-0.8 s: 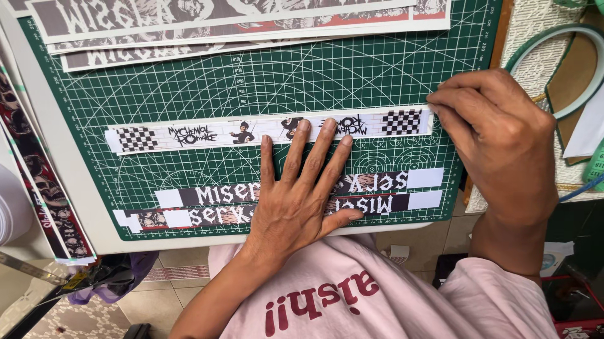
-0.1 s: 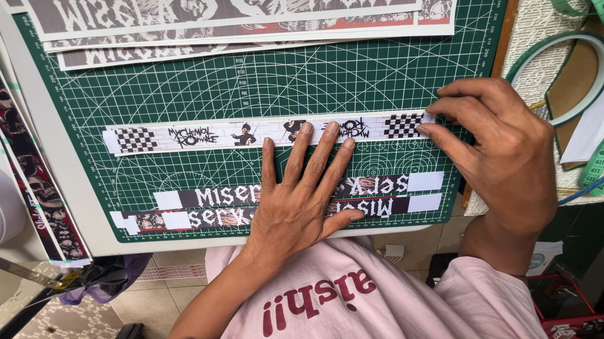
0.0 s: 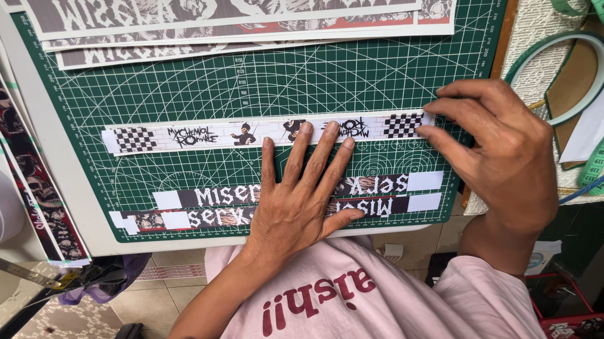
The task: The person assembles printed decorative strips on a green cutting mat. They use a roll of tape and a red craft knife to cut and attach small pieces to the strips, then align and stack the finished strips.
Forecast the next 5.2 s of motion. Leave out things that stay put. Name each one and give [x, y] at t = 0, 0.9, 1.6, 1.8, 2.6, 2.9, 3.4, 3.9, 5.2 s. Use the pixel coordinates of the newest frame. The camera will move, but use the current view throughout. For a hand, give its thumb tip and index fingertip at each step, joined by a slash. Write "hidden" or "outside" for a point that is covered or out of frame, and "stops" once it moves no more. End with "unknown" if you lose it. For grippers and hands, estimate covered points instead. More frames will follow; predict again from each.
white My Chemical Romance strip with checkered ends: [270, 132] [270, 133] [269, 134] [270, 134] [284, 128] [296, 115] [341, 70] [322, 95] [314, 103]
left hand: [367, 220]/[349, 145] [367, 219]/[349, 147] [370, 218]/[351, 144] [369, 216]/[351, 145] [373, 217]/[356, 147] [376, 224]/[359, 146] [211, 176]/[158, 119] [164, 224]/[112, 152] [156, 221]/[117, 147]
right hand: [420, 131]/[435, 108] [418, 142]/[433, 111] [435, 127]/[441, 109] [435, 124]/[440, 108] [419, 151]/[412, 138] [439, 159]/[426, 136] [469, 110]/[463, 91] [479, 100]/[471, 84] [474, 118]/[467, 98]

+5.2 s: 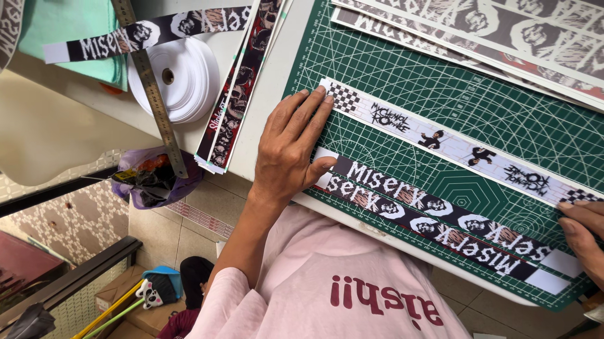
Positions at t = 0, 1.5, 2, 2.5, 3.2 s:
white My Chemical Romance strip with checkered ends: [457, 149] [458, 146] [462, 149] [457, 150] [465, 135]
left hand: [341, 161]/[331, 99] [341, 113]/[338, 97] [348, 104]/[334, 101] [343, 100]/[340, 97] [501, 237]/[499, 162]
right hand: [565, 233]/[562, 214] [554, 217]/[564, 205] [582, 231]/[598, 221] [579, 234]/[596, 222] [593, 220]/[601, 202]

